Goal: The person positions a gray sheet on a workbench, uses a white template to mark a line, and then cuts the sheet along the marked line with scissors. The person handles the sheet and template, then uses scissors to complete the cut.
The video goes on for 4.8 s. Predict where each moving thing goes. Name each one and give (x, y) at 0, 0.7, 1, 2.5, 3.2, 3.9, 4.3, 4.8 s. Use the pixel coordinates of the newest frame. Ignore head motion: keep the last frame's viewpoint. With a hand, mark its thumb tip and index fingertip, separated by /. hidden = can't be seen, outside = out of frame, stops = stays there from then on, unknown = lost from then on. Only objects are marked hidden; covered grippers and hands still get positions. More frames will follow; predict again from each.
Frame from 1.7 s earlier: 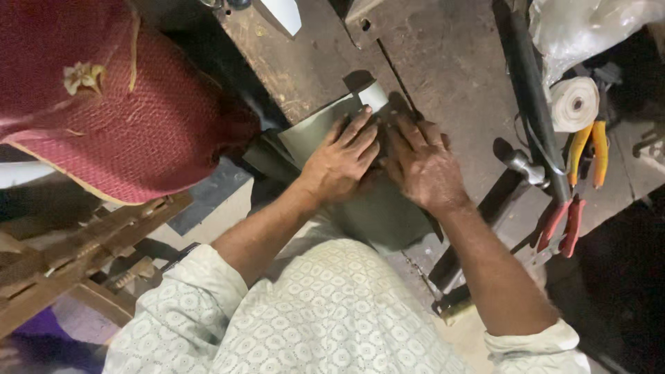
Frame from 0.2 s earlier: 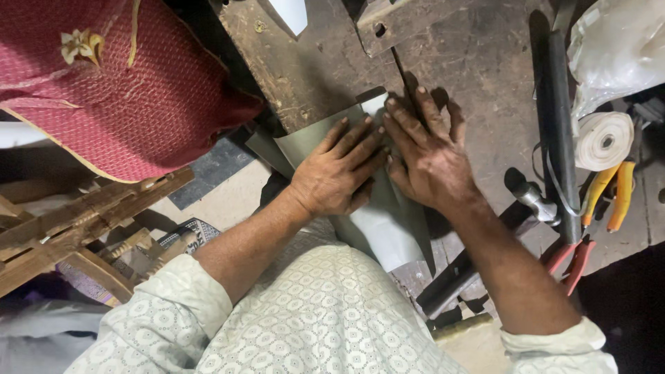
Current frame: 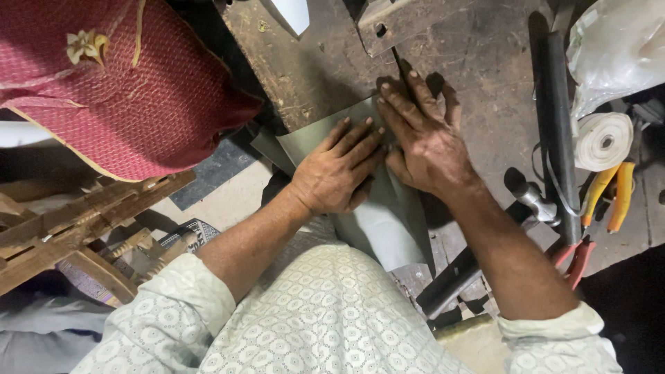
gray-green sheet: (366, 192) (362, 188) (363, 195) (358, 179) (360, 170) (361, 170) (365, 175) (366, 177)
long metal blade tool with yellow wrapped handle: (483, 320) (483, 320) (483, 320) (492, 332) (544, 324) (528, 189) (511, 162) (487, 88)
left hand: (363, 188)/(384, 150) (360, 182)/(375, 150) (360, 171)/(369, 149) (386, 179)/(388, 138) (396, 174)/(402, 135) (397, 169)/(391, 126) (394, 182)/(382, 140) (397, 184)/(378, 151)
right hand: (394, 153)/(384, 104) (395, 146)/(396, 123) (404, 172)/(404, 154) (517, 289)/(528, 292) (576, 292)/(570, 278) (433, 185)/(433, 178) (419, 171)/(419, 167) (390, 93)/(395, 87)

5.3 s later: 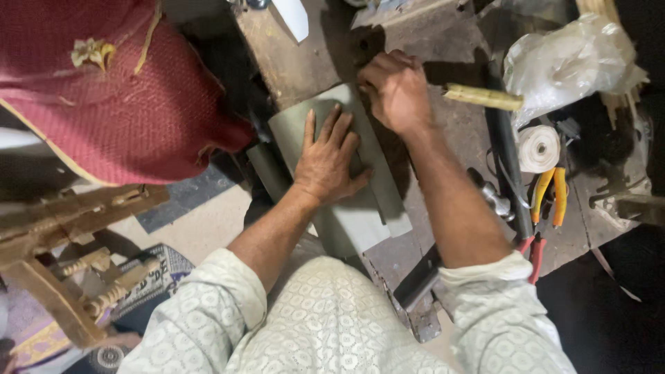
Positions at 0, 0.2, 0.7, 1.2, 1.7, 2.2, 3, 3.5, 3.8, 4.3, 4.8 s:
gray-green sheet: (341, 175) (339, 169) (333, 171) (333, 163) (337, 167) (315, 175) (189, 210) (178, 239) (296, 183) (332, 182) (347, 180)
long metal blade tool with yellow wrapped handle: (443, 91) (449, 111) (457, 150) (472, 191) (484, 186) stops
left hand: (367, 176)/(352, 140) (359, 165)/(355, 124) (345, 163)/(347, 131) (340, 148)/(351, 125) (344, 129)/(374, 115) (333, 144)/(356, 141) (133, 240)/(149, 209) (120, 185)/(110, 163) (333, 105)/(328, 83) (365, 221)/(371, 189) (366, 211)/(359, 168)
right hand: (367, 87)/(366, 80) (378, 129)/(370, 122) (399, 192)/(388, 184) (423, 247)/(412, 234) (394, 208)/(406, 190) (371, 210)/(373, 192) (262, 200)/(267, 195) (285, 300)/(284, 289) (392, 240)/(412, 226) (409, 202)/(424, 188) (382, 161)/(397, 138)

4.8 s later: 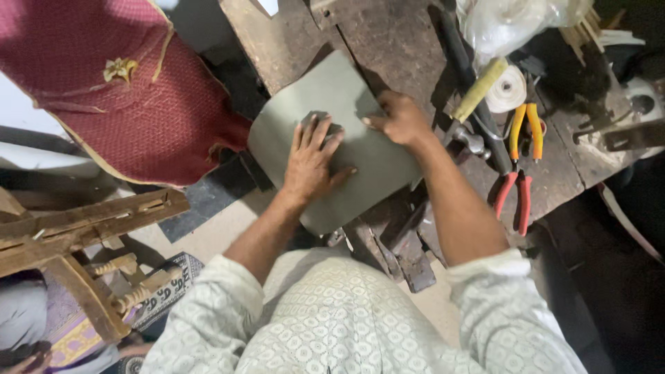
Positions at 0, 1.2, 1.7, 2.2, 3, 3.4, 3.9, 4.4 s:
gray-green sheet: (332, 143) (312, 128) (313, 132) (320, 128) stops
left hand: (353, 171)/(342, 130) (345, 146)/(342, 111) (345, 135)/(342, 97) (364, 145)/(342, 91) (372, 174)/(352, 121) (366, 151)/(346, 108) (352, 97)/(356, 62) (358, 127)/(351, 113)
right hand: (362, 121)/(374, 100) (338, 145)/(341, 103) (336, 144)/(343, 109) (362, 178)/(369, 137) (372, 180)/(363, 141) (366, 171)/(362, 135) (368, 169)/(362, 135) (370, 171)/(362, 140)

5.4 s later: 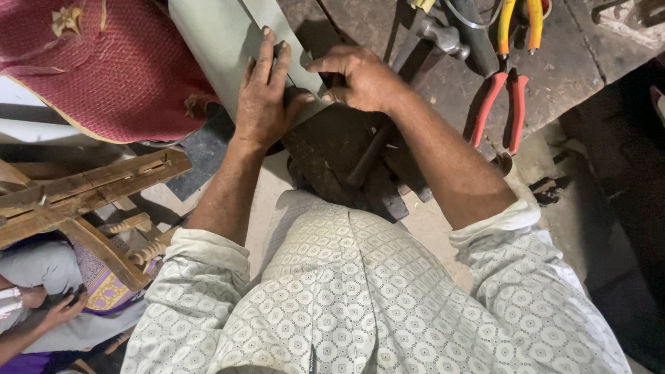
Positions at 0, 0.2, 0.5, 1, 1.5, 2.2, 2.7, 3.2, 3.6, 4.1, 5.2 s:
gray-green sheet: (247, 47) (249, 49) (252, 53) (251, 58) (252, 60) (257, 70) (263, 74) (256, 62) (256, 50) stops
left hand: (317, 97)/(286, 38) (324, 100)/(295, 37) (328, 104)/(308, 43) (327, 94)/(317, 43) (329, 91)/(319, 44) (324, 88)/(327, 76) (320, 110)/(326, 95) (327, 111)/(327, 95) stops
right hand: (323, 99)/(304, 66) (322, 98)/(304, 70) (326, 99)/(306, 70) (331, 98)/(312, 71) (334, 99)/(316, 73) (337, 101)/(344, 85) (346, 107)/(358, 97) (342, 97)/(355, 90) (319, 56)/(330, 45) (309, 36)/(325, 19) (277, 12)/outside

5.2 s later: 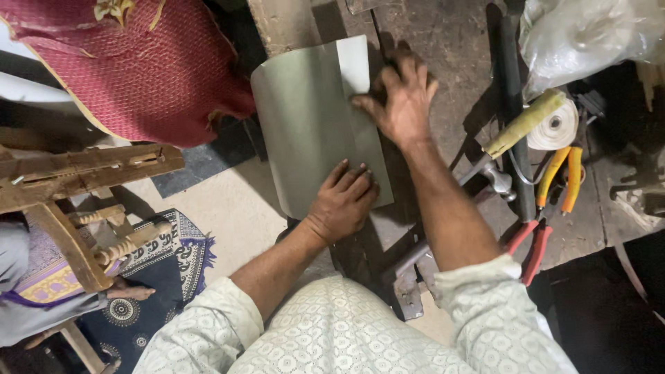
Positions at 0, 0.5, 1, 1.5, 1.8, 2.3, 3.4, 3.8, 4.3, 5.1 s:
gray-green sheet: (320, 125) (321, 125) (323, 121) (327, 132) (328, 138) (326, 131) (322, 128) (321, 129) (323, 130) (321, 138)
long metal blade tool with yellow wrapped handle: (486, 159) (486, 159) (483, 161) (476, 152) (494, 154) (465, 132) (458, 146) (449, 100) (433, 30) (454, 65)
left hand: (368, 203)/(375, 187) (366, 200)/(375, 187) (349, 174)/(370, 160) (356, 163)/(374, 137) (350, 159)/(362, 155) (352, 156)/(357, 154) (348, 162)/(354, 158) (354, 173)/(355, 169) (361, 180)/(360, 175) (352, 155)/(379, 123)
right hand: (351, 100)/(377, 83) (333, 13)/(363, 4) (453, 194)/(459, 192) (440, 198)/(428, 190) (425, 172)/(413, 155) (387, 147)/(379, 141) (396, 180)/(395, 175) (376, 121)/(375, 114) (348, 21)/(351, 10) (371, 187)/(400, 159)

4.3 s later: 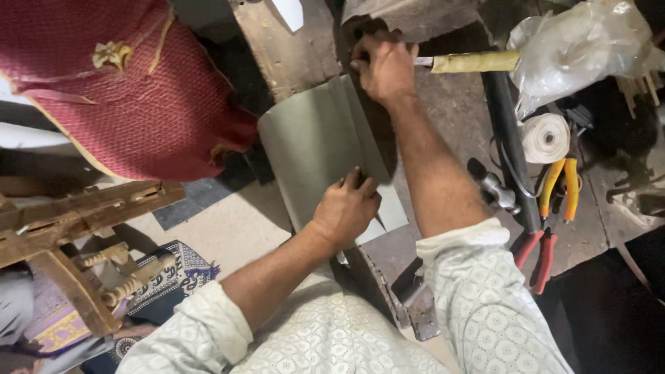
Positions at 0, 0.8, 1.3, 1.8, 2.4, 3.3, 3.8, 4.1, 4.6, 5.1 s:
gray-green sheet: (330, 161) (329, 169) (327, 203) (292, 255) (263, 264) (351, 176) (330, 178) (328, 176) (330, 174) (330, 167)
long metal blade tool with yellow wrapped handle: (428, 63) (452, 96) stops
left hand: (371, 206)/(370, 201) (360, 182)/(384, 150) (340, 162)/(345, 141) (234, 219)/(225, 204) (324, 330)/(318, 325) (349, 195)/(350, 162) (357, 189)/(362, 147) (353, 186)/(357, 143) (337, 143)/(342, 117) (336, 153)/(345, 122)
right hand: (347, 59)/(350, 50) (381, 211)/(407, 184) (388, 230)/(396, 230) (399, 248)/(416, 236) (285, 221)/(285, 199) (388, 157)/(394, 128) (377, 173)/(378, 136) (349, 158)/(374, 126) (347, 169)/(356, 116) (342, 153)/(356, 113)

